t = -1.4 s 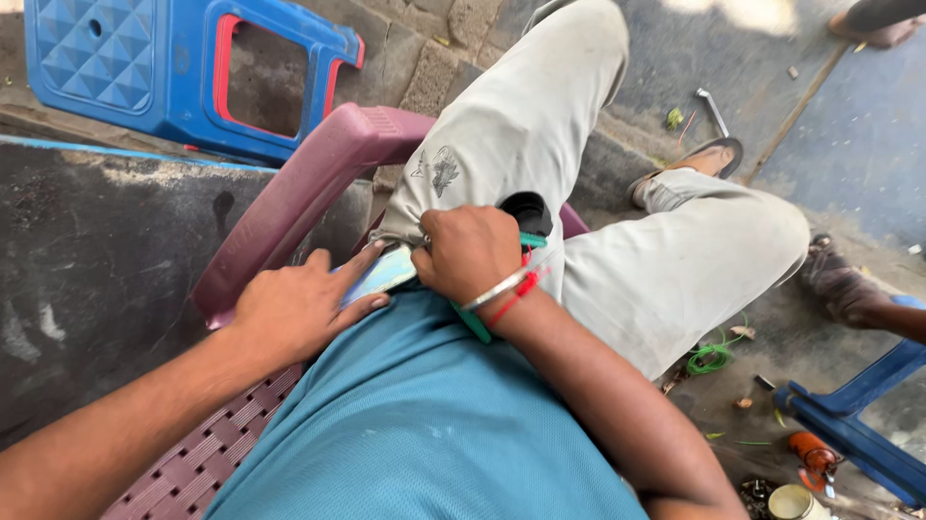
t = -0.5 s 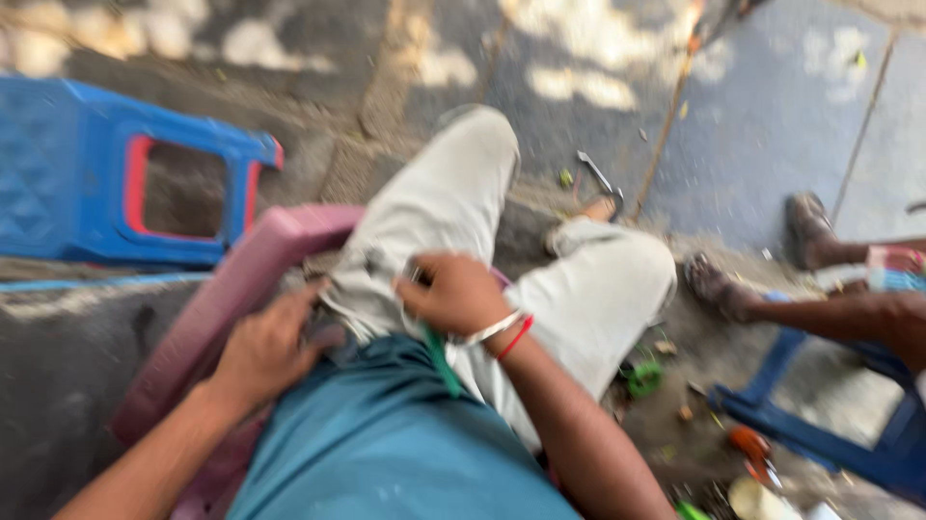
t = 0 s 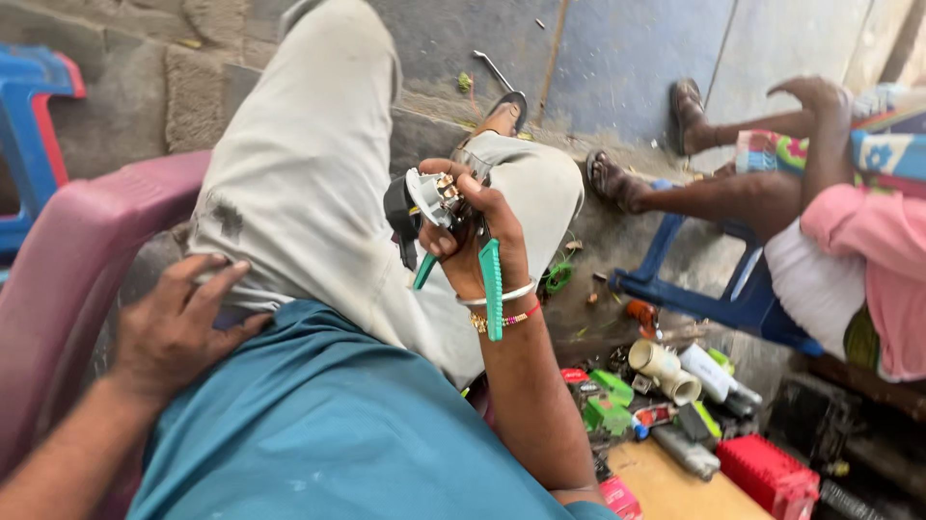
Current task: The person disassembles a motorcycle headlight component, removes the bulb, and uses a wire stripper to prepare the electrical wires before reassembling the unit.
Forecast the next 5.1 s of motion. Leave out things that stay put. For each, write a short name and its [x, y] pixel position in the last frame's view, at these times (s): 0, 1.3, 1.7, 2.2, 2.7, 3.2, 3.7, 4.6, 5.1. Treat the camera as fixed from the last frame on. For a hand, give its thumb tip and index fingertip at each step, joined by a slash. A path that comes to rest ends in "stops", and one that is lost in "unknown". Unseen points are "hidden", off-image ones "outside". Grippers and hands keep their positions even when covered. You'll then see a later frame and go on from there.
grey headlight bulb socket with wires and black cap: [428, 201] [435, 162] [436, 154] [434, 162] [451, 165] [455, 172] [452, 172] [452, 171] [437, 155]
headlight bulb: hidden [390, 212] [407, 214] [420, 218] [479, 202] [457, 203] [459, 204] [461, 198] [533, 212]
green-handled wire stripper: [470, 260] [496, 269] [447, 259] [480, 231] stops
left hand: [265, 318]/[238, 261] [430, 115]/[450, 176] [414, 105]/[459, 153] [408, 117]/[464, 154] [427, 122]/[483, 154] [431, 148]/[481, 155] [432, 149]/[479, 161] [431, 142]/[482, 163] [419, 116]/[464, 132]
right hand: [471, 181]/[427, 170] [480, 275]/[496, 272] [418, 298]/[448, 274] [401, 223]/[433, 203] [467, 217]/[499, 201] [434, 219]/[466, 205] [446, 219]/[473, 205] [441, 207]/[471, 191] [538, 228]/[567, 213]

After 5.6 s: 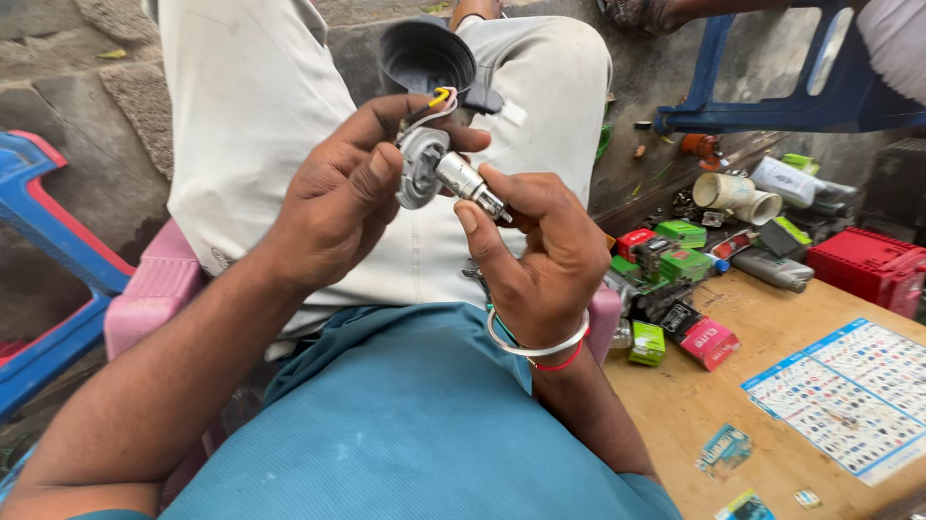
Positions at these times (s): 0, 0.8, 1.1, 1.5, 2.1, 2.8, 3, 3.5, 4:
grey headlight bulb socket with wires and black cap: [421, 159] [437, 170] [439, 174] [441, 177] [455, 171] [453, 150] [452, 146] stops
headlight bulb: [472, 186] [466, 203] [468, 204] [471, 210] [487, 207] [509, 191] [495, 192] [483, 187] [480, 181]
left hand: [382, 150]/[436, 113] [408, 170]/[460, 124] [412, 170]/[464, 139] [410, 160]/[465, 139] [423, 166]/[436, 171] [420, 153]/[449, 141] [423, 162]/[443, 137] [422, 172]/[442, 149] [431, 171]/[439, 145]
right hand: [464, 209]/[489, 172] [457, 221]/[483, 193] [459, 224]/[481, 191] [461, 226]/[487, 205] [472, 221]/[504, 208] [495, 203]/[534, 205] [478, 215]/[518, 204] [465, 203]/[501, 188] [466, 196]/[498, 175]

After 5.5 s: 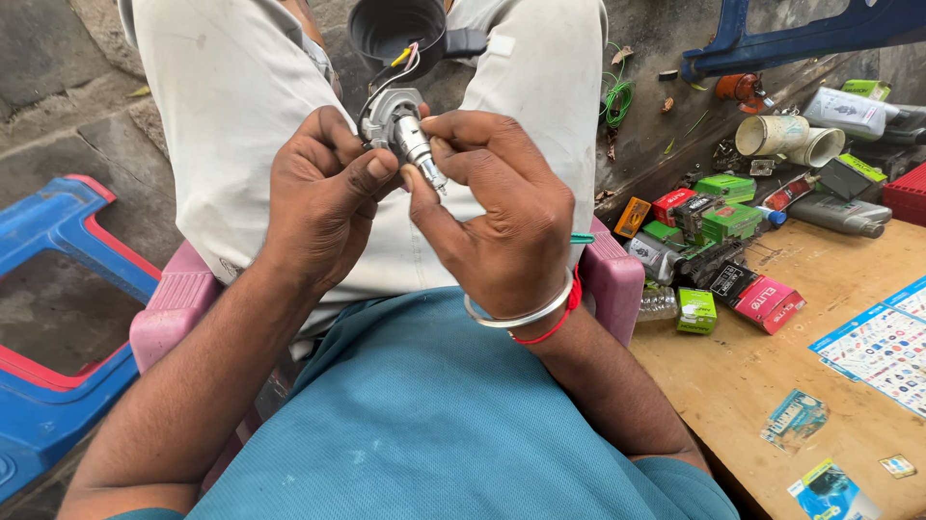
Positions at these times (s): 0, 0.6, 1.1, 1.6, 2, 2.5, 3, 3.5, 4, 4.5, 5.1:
grey headlight bulb socket with wires and black cap: [392, 113] [387, 132] [391, 143] [391, 145] [405, 151] [410, 157] [417, 178] [433, 196] [431, 153] [414, 148] [399, 144]
headlight bulb: [420, 153] [422, 166] [434, 167] [428, 175] [432, 185] [432, 187] hidden hidden hidden hidden hidden
left hand: [382, 154]/[356, 154] [386, 177]/[357, 128] [376, 179]/[365, 132] [374, 175]/[372, 141] [354, 178]/[385, 150] [359, 173]/[392, 153] [445, 235]/[415, 180] [444, 245]/[395, 213] [443, 228]/[395, 174] [423, 212]/[384, 141] [400, 199]/[364, 140]
right hand: [412, 175]/[432, 159] [416, 188]/[442, 174] [426, 185]/[440, 164] [417, 191]/[433, 169] [416, 208]/[451, 173] [411, 207]/[447, 179] [438, 235]/[417, 165] [412, 223]/[406, 171] [446, 196]/[443, 151] [422, 203]/[424, 162] [403, 199]/[415, 170]

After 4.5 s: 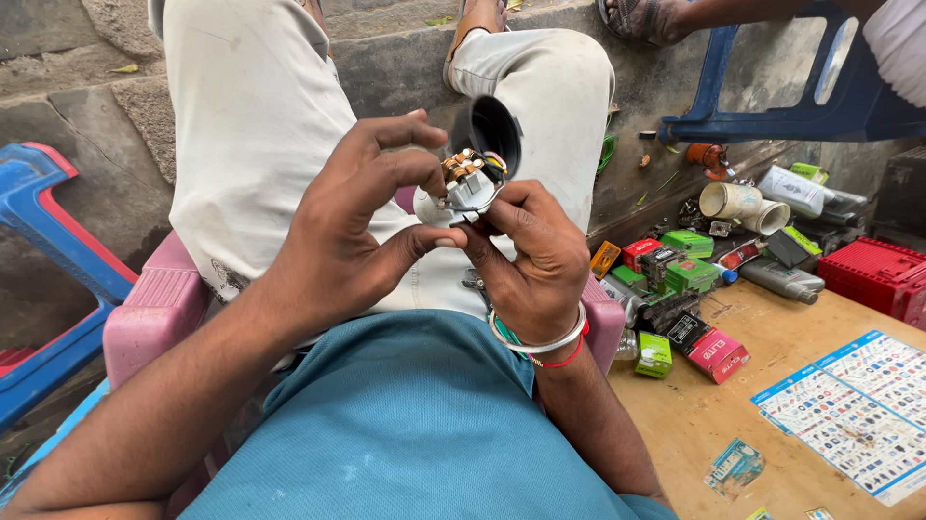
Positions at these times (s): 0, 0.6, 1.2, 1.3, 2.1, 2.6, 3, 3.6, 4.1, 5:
grey headlight bulb socket with wires and black cap: [464, 183] [450, 177] [394, 107] [396, 111] [453, 160] [388, 121] [350, 117] [362, 146] [360, 173] [360, 189]
headlight bulb: hidden hidden [461, 242] [475, 255] [479, 229] [397, 207] [341, 200] hidden hidden hidden
green-handled wire stripper: [493, 308] [493, 308] [493, 308] [493, 308] [493, 308] [493, 308] [493, 308] [521, 305] [500, 281] [491, 275]
left hand: [466, 246]/[446, 176] [445, 230]/[421, 170] [334, 98]/[399, 94] [336, 99]/[414, 98] [423, 193]/[427, 124] [353, 122]/[421, 118] [298, 120]/[381, 107] [284, 164]/[387, 153] [304, 159]/[377, 154] [320, 143]/[388, 165]
right hand: [454, 233]/[468, 197] [441, 228]/[458, 203] [478, 260]/[457, 201] [503, 256]/[450, 228] [423, 221]/[440, 181] [398, 228]/[390, 174] [368, 243]/[358, 219] [500, 330]/[519, 274] [519, 295]/[476, 266] [486, 288]/[472, 299]

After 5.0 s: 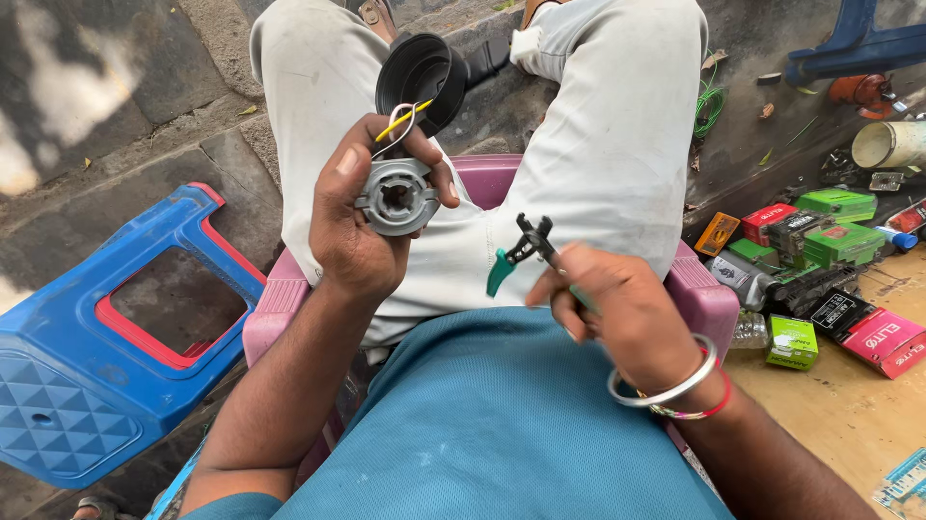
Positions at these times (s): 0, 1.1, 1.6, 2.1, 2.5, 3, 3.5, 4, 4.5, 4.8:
grey headlight bulb socket with wires and black cap: [398, 188] [410, 204] [402, 206] [423, 218] [430, 230] [420, 231] [418, 235] [416, 235] [412, 229] [405, 229]
green-handled wire stripper: [538, 260] [501, 257] [508, 257] [494, 236] [491, 252] [476, 246] [479, 247] [477, 245] stops
left hand: [352, 151]/[424, 160] [343, 170]/[416, 175] [322, 168]/[414, 178] [383, 180]/[436, 191] [402, 199]/[448, 204] [388, 198]/[431, 214] [391, 194]/[428, 217] [385, 182]/[429, 214] [383, 172]/[427, 210] [376, 186]/[423, 205]
right hand: [542, 273]/[532, 286] [458, 243]/[463, 230] [466, 261]/[468, 231] [475, 257]/[488, 285] [469, 246]/[456, 285] [456, 237]/[440, 280] [460, 247]/[438, 287] [460, 247]/[441, 286] [457, 244]/[447, 289] [444, 247]/[441, 295]

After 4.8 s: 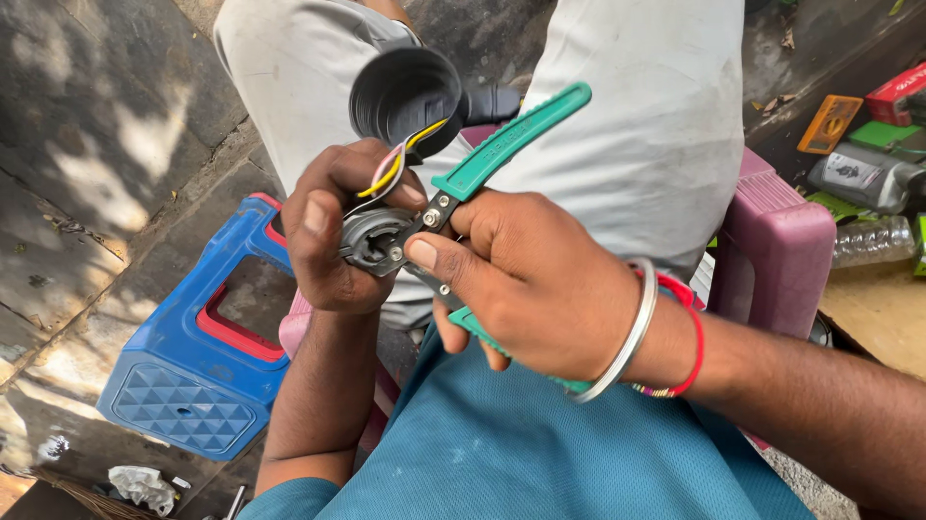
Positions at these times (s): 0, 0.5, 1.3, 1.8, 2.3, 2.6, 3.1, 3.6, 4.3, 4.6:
grey headlight bulb socket with wires and black cap: [376, 233] [363, 231] [371, 234] [398, 246] [385, 241] [382, 239] [428, 223] [483, 220] [543, 215] [520, 196]
green-handled wire stripper: [449, 231] [447, 238] [454, 243] [468, 258] [471, 253] [629, 237] [653, 241] [634, 203] stops
left hand: [320, 197]/[400, 197] [291, 216]/[374, 193] [297, 236]/[379, 199] [323, 212]/[406, 186] [320, 217]/[394, 216] [288, 203]/[388, 207] [357, 209]/[434, 174] [443, 206]/[493, 157] [512, 246]/[487, 222] [517, 247]/[493, 214]
right hand: [411, 251]/[427, 301] [410, 254]/[412, 289] [419, 261]/[424, 304] [433, 274]/[449, 332] [435, 278]/[458, 333] [589, 275]/[568, 283] [631, 284]/[667, 277] [489, 284]/[489, 237] [621, 200]/[555, 229] [595, 208]/[535, 194]

